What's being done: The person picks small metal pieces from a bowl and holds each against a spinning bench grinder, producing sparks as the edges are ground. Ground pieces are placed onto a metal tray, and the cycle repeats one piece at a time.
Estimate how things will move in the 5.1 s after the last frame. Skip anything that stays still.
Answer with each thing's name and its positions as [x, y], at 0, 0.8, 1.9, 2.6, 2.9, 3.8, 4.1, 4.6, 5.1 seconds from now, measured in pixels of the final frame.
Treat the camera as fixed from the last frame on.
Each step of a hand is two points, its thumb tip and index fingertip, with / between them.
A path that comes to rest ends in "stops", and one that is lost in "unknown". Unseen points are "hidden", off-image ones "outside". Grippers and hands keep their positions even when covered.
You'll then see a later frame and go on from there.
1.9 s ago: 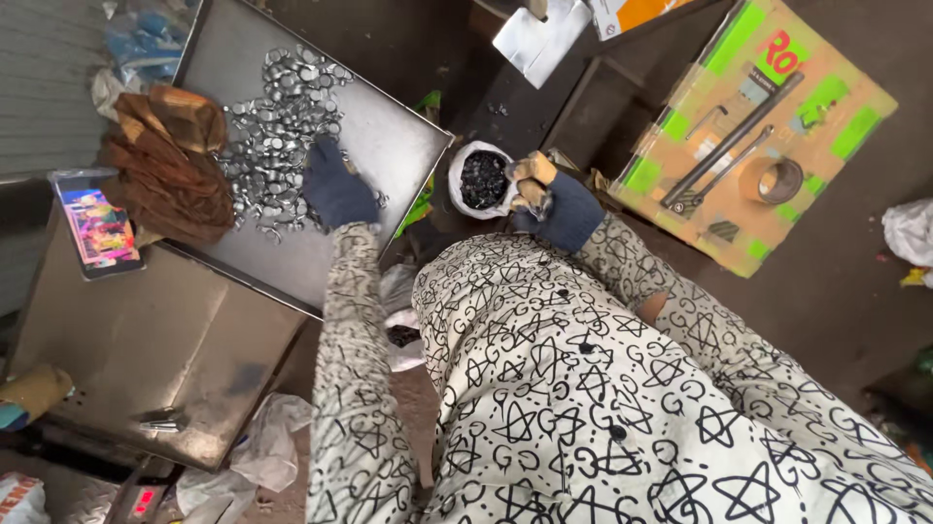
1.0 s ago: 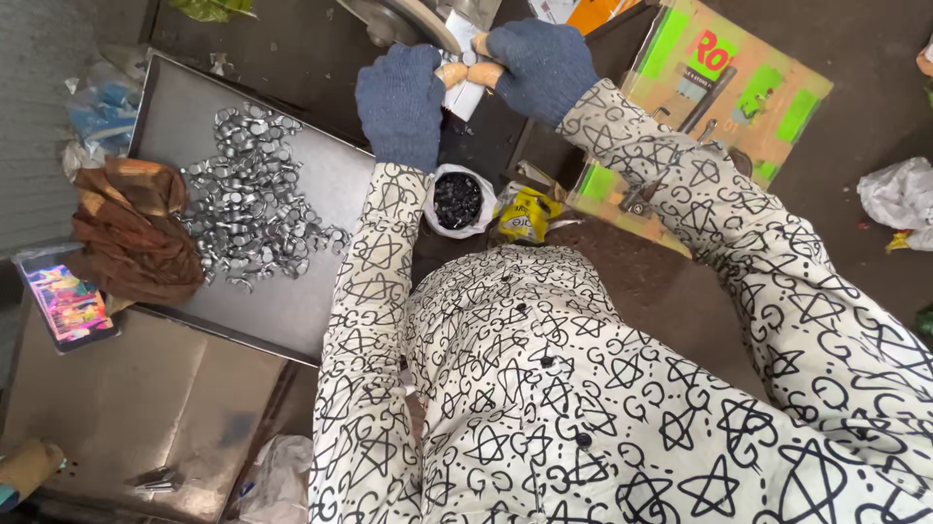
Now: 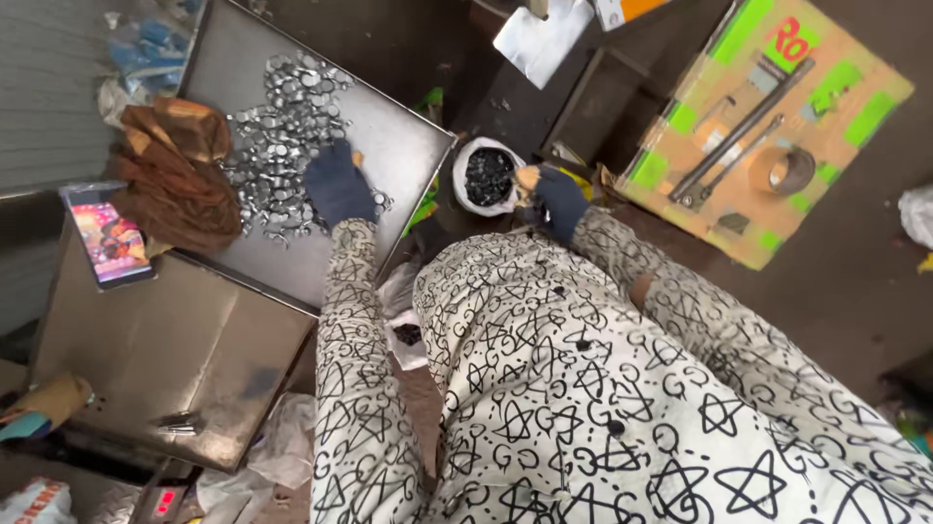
small metal piece: hidden hidden hidden hidden hidden hidden [476, 116] [538, 26] [532, 30]
left hand: [362, 142]/[339, 121] [503, 40]/[497, 22] [352, 130]/[341, 108] [510, 44]/[503, 20] [503, 64]/[498, 21] [377, 152]/[370, 124] [479, 134]/[478, 97] [512, 41]/[497, 26] [507, 59]/[504, 30]
right hand: [516, 170]/[515, 180] [538, 47]/[554, 22] [491, 184]/[501, 155] [539, 50]/[554, 29] [541, 56]/[548, 22] [493, 190]/[484, 174] [492, 140]/[484, 137] [536, 48]/[553, 19] [545, 44]/[543, 15]

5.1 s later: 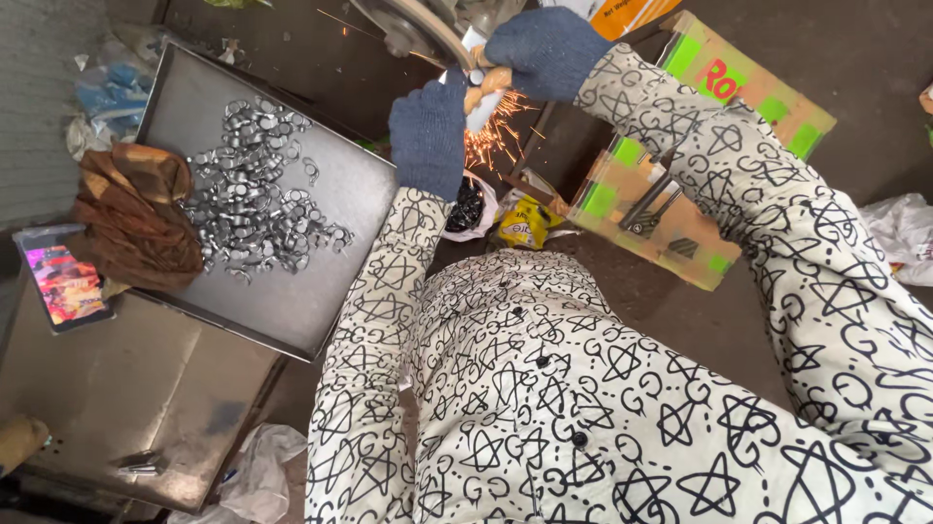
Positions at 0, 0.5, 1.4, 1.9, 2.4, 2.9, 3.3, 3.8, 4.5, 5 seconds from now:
small metal piece: hidden hidden hidden hidden hidden [446, 158] [480, 75] [477, 80] hidden hidden
left hand: [456, 103]/[452, 77] [343, 158]/[332, 144] [448, 93]/[441, 74] [468, 103]/[452, 79] [282, 159]/[236, 118] [435, 169]/[434, 138] [457, 90]/[444, 76] [459, 102]/[447, 69] [310, 144]/[282, 120] [472, 119]/[479, 86]
right hand: [488, 91]/[484, 65] [478, 195]/[464, 199] [479, 98]/[496, 78] [490, 88]/[480, 65] [491, 201]/[485, 210] [460, 168]/[449, 181] [483, 95]/[495, 72] [495, 77]/[487, 66] [477, 219]/[490, 200] [501, 139]/[512, 104]

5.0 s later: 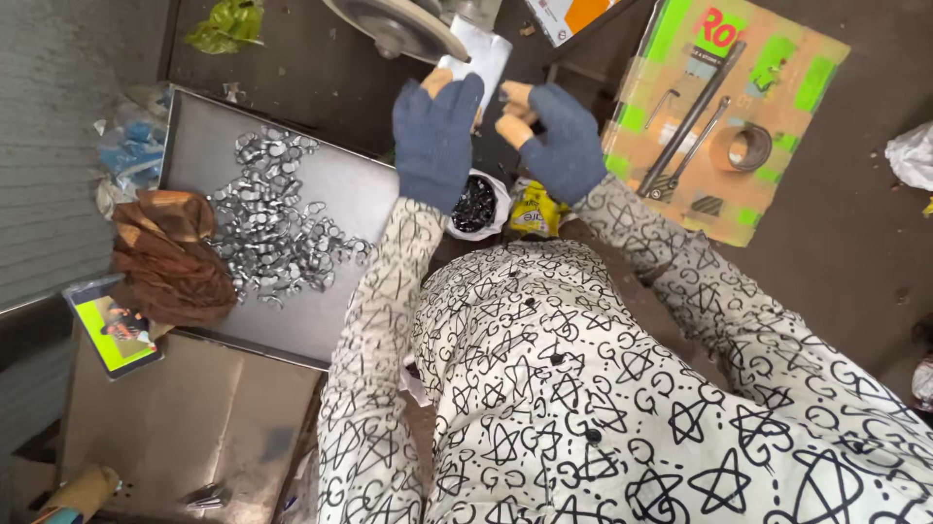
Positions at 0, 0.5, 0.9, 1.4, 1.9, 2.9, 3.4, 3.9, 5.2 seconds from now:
small metal piece: hidden hidden hidden hidden hidden [443, 61] [465, 66] [468, 71] hidden
left hand: [471, 110]/[473, 75] [440, 106]/[431, 68] [446, 110]/[431, 67] [474, 137]/[448, 99] [351, 190]/[328, 155] [459, 106]/[459, 63] [446, 87]/[432, 74] [460, 105]/[445, 80] [449, 95]/[409, 52]
right hand: [503, 124]/[509, 86] [475, 90]/[486, 72] [484, 85]/[479, 61] [517, 135]/[491, 151] [522, 197]/[510, 206] [501, 103]/[506, 69] [471, 85]/[486, 65] [485, 72]/[470, 50] [473, 107]/[479, 75]

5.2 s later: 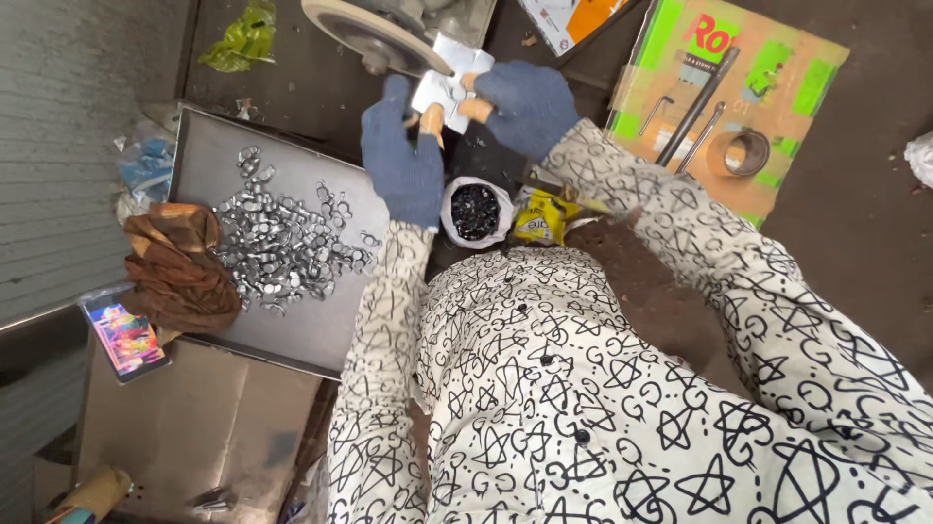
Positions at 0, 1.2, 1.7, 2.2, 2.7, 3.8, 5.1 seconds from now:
small metal piece: hidden hidden [458, 152] [458, 82] [458, 82] hidden hidden
left hand: [437, 108]/[396, 69] [339, 185]/[288, 178] [439, 143]/[436, 113] [435, 104]/[422, 82] [460, 110]/[447, 94] [438, 110]/[419, 89] [352, 206]/[346, 189]
right hand: [461, 119]/[467, 89] [484, 208]/[472, 216] [461, 167]/[456, 143] [461, 102]/[475, 76] [477, 91]/[465, 78] [458, 114]/[469, 89] [438, 220]/[432, 205]

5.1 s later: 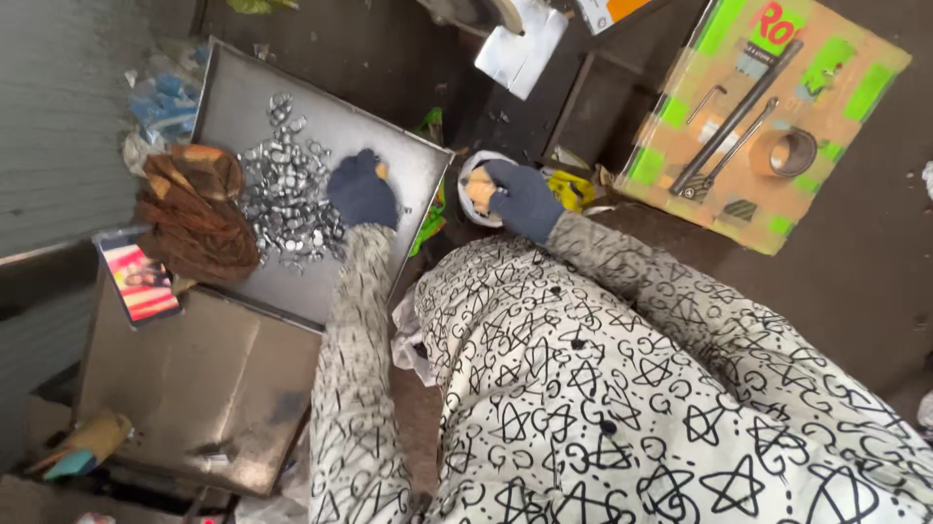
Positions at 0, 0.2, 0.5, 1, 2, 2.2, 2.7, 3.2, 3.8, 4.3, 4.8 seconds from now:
small metal piece: hidden [462, 126] [520, 42] [516, 46] hidden hidden hidden hidden hidden hidden hidden
small metal piece: hidden hidden hidden hidden [508, 105] [520, 43] [517, 48] hidden hidden hidden hidden
left hand: [381, 166]/[376, 148] [462, 138]/[453, 114] [494, 65]/[483, 41] [496, 79]/[487, 47] [482, 111]/[477, 76] [486, 56]/[478, 20] [491, 72]/[484, 37] [419, 148]/[402, 122] [500, 76]/[472, 28] [501, 78]/[485, 38] [524, 114]/[508, 69]
right hand: [476, 189]/[471, 173] [475, 167]/[481, 137] [522, 64]/[534, 39] [534, 51]/[523, 28] [513, 118]/[515, 89] [522, 65]/[535, 40] [535, 55]/[532, 32] [532, 157]/[520, 164] [524, 82]/[535, 59] [526, 63]/[526, 38] [578, 67]/[563, 69]

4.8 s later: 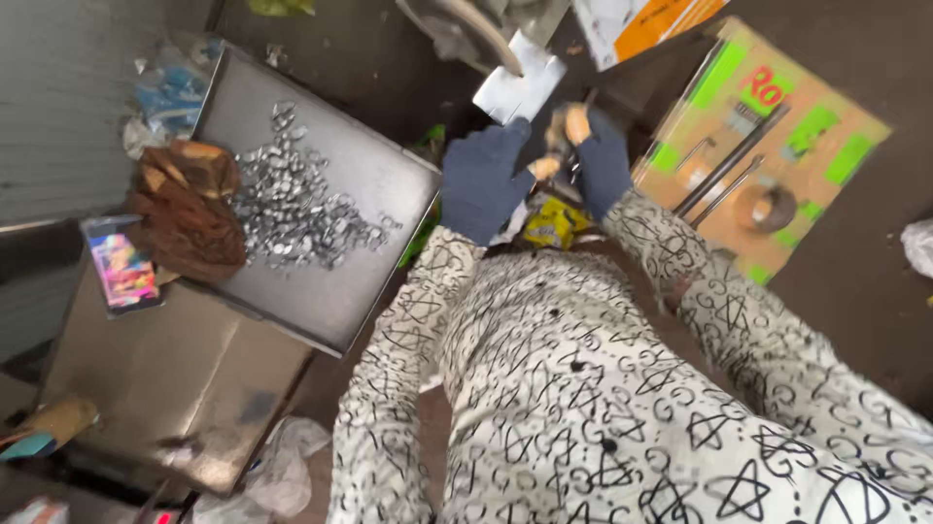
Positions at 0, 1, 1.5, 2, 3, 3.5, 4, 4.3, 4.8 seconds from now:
small metal piece: hidden [438, 177] [519, 78] [512, 83] hidden hidden hidden hidden hidden
left hand: [519, 147]/[506, 104] [437, 183]/[431, 153] [490, 98]/[485, 80] [497, 115]/[487, 90] [497, 100]/[489, 77] [511, 99]/[489, 93] [512, 107]/[494, 89] [518, 159]/[503, 131] [446, 167]/[447, 141]
right hand: [575, 108]/[560, 108] [466, 197]/[466, 166] [521, 97]/[538, 82] [532, 99]/[521, 80] [521, 106]/[534, 88] [531, 104]/[540, 82] [548, 92]/[532, 77] [560, 123]/[551, 134] [487, 184]/[490, 152]

